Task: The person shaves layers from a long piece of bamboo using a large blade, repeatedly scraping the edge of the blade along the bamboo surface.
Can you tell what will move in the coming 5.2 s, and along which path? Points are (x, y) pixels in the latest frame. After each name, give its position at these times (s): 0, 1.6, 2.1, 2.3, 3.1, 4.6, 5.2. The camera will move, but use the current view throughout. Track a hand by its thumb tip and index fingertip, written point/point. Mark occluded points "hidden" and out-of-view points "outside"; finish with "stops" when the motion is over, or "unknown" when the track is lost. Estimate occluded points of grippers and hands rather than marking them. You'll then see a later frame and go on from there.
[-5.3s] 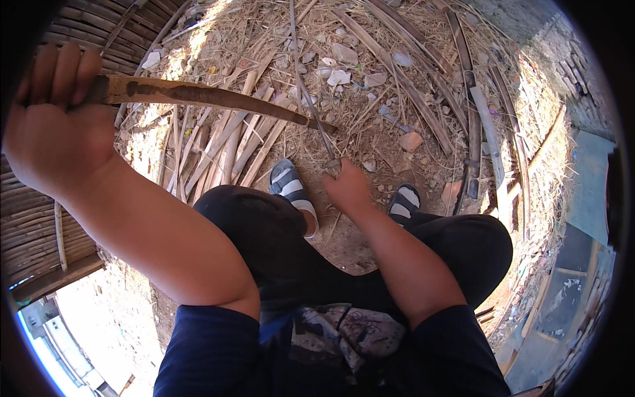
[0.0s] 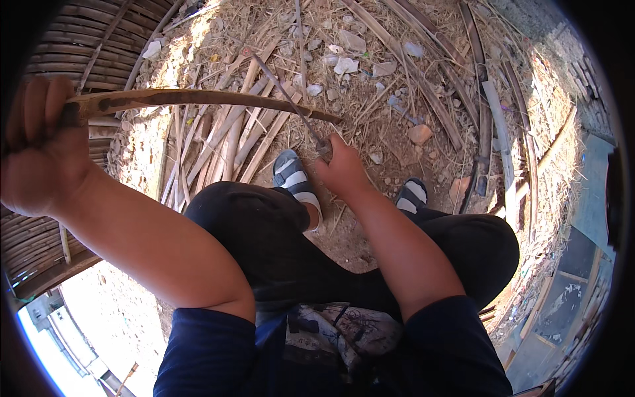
long split bamboo strip: (203, 97) (186, 81) (193, 87) (193, 103) (204, 90) (194, 100) (201, 102)
machete with wooden handle: (294, 105) (244, 68) (300, 95) (313, 119) (316, 109) (321, 121) (315, 130)
right hand: (321, 160)/(331, 145) (280, 148)/(291, 126) (324, 162)/(335, 142) (332, 168)/(342, 149) (332, 165)/(344, 149) (341, 169)/(350, 154) (338, 175)/(349, 167)

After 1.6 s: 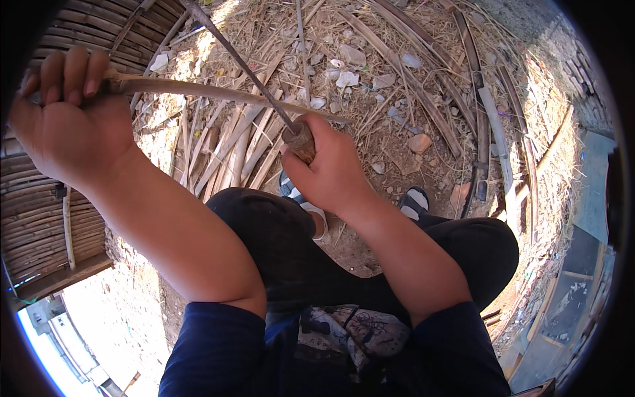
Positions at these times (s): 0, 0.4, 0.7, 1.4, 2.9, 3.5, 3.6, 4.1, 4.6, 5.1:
long split bamboo strip: (208, 91) (215, 97) (217, 110) (225, 99) (216, 108) (222, 110) (220, 101) (215, 102) (208, 98) (213, 103)
machete with wooden handle: (256, 81) (307, 107) (319, 130) (321, 120) (326, 132) (321, 140) (324, 136) (363, 76) (355, 129) (358, 164)
right hand: (290, 155)/(300, 135) (329, 170)/(339, 151) (337, 176)/(346, 158) (337, 174)/(348, 158) (346, 177)/(354, 164) (343, 183)/(353, 175) (343, 185)/(353, 176) (350, 142)/(362, 131) (355, 170)/(366, 165) (354, 191)/(361, 185)

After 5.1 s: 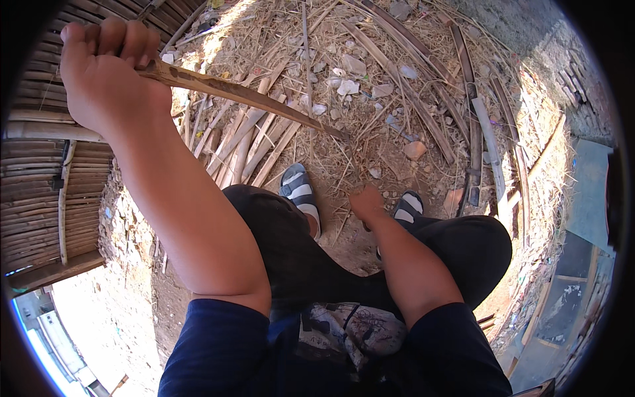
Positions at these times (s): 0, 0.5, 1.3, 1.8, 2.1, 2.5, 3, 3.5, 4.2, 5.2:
long split bamboo strip: (236, 92) (218, 93) (152, 90) (177, 142) (212, 151) (269, 164) (318, 140) (316, 136) (327, 134) (350, 86)
machete with wooden handle: (353, 169) (313, 122) (267, 99) (284, 115) (302, 90) (336, 123) (378, 65) (381, 54) (360, 122) (337, 98)
left hand: (81, 28)/(98, 40) (54, 59)/(82, 84) unknown
right hand: (349, 194)/(356, 189) (332, 173)/(341, 154) (309, 180)/(317, 137) (326, 200)/(340, 160) (335, 195)/(350, 156) (364, 198)/(381, 165) (401, 184)/(413, 153) (394, 183)/(411, 161) (379, 181)/(397, 167) (363, 168)/(382, 154)

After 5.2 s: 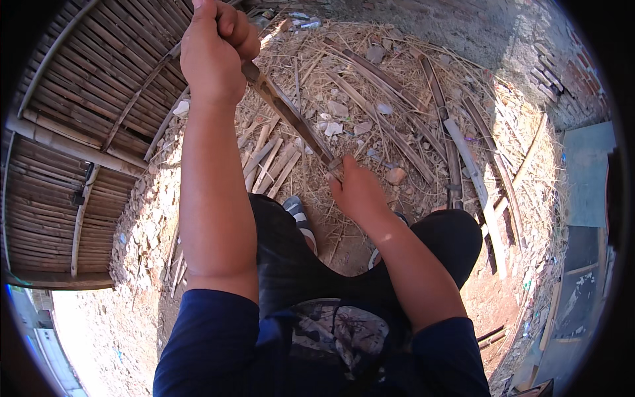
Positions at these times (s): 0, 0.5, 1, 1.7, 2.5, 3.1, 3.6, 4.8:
long split bamboo strip: (285, 109) (282, 105) (268, 113) (259, 112) (262, 113) (271, 110) (281, 104) (288, 106)
machete with wooden handle: (308, 129) (302, 125) (332, 175) (291, 137) (279, 131) (286, 131) (294, 122) (316, 138)
left hand: outside/(223, 30) outside/(221, 29) (167, 21)/(192, 47) (154, 39)/(180, 65) (149, 44)/(178, 66) (161, 34)/(189, 60) (178, 17)/(208, 45) (186, 12)/(218, 40)
right hand: (330, 176)/(345, 166) (333, 178)/(343, 170) (357, 201)/(364, 196) (319, 188)/(332, 173) (315, 186)/(324, 166) (315, 181)/(326, 164) (323, 180)/(331, 163) (335, 184)/(345, 172)

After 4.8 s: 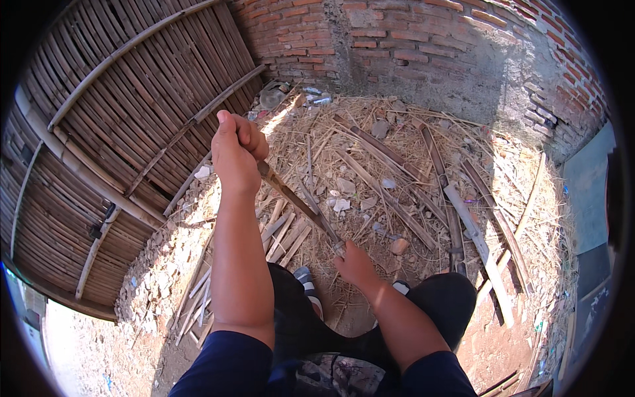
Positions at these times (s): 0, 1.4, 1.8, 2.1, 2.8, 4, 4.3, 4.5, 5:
long split bamboo strip: (293, 198) (275, 192) (283, 192) (279, 190) (283, 193) (280, 193) (279, 193) (287, 192) (297, 193)
machete with wooden handle: (321, 217) (299, 199) (322, 223) (293, 200) (302, 209) (296, 210) (299, 211) (291, 200) (315, 203)
left hand: (215, 112)/(240, 140) (192, 117)/(214, 142) (203, 109)/(224, 135) stops
right hand: (338, 257)/(347, 247) (318, 251)/(328, 236) (338, 259)/(345, 251) (318, 254)/(327, 241) (319, 258)/(328, 246) (316, 258)/(324, 243) (324, 256)/(331, 239) (324, 254)/(331, 237) (333, 250)/(341, 239)

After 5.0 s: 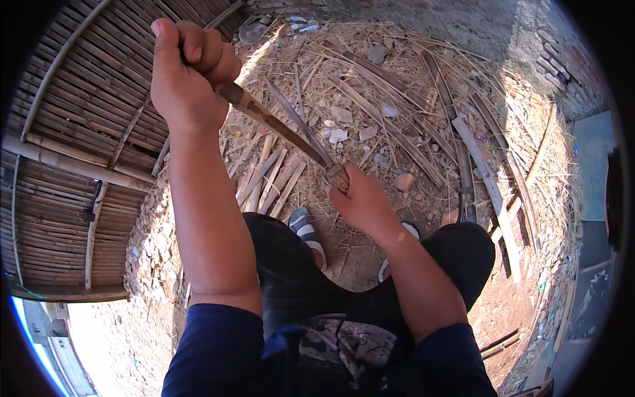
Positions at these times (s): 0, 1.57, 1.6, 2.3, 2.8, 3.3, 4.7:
long split bamboo strip: (275, 124) (267, 127) (266, 127) (262, 128) (258, 132) (260, 131) (254, 133)
machete with wooden handle: (309, 134) (324, 158) (323, 158) (303, 145) (309, 151) (321, 164) (299, 155)
left hand: (158, 23)/(194, 53) (146, 34)/(177, 61) (146, 34)/(177, 61) (144, 39)/(170, 66) (135, 50)/(163, 75) (136, 51)/(161, 72) (130, 58)/(156, 78)
right hand: (335, 191)/(344, 177) (343, 203)/(350, 190) (342, 202)/(349, 189) (328, 202)/(338, 184) (332, 203)/(339, 187) (336, 206)/(344, 194) (330, 205)/(336, 191)

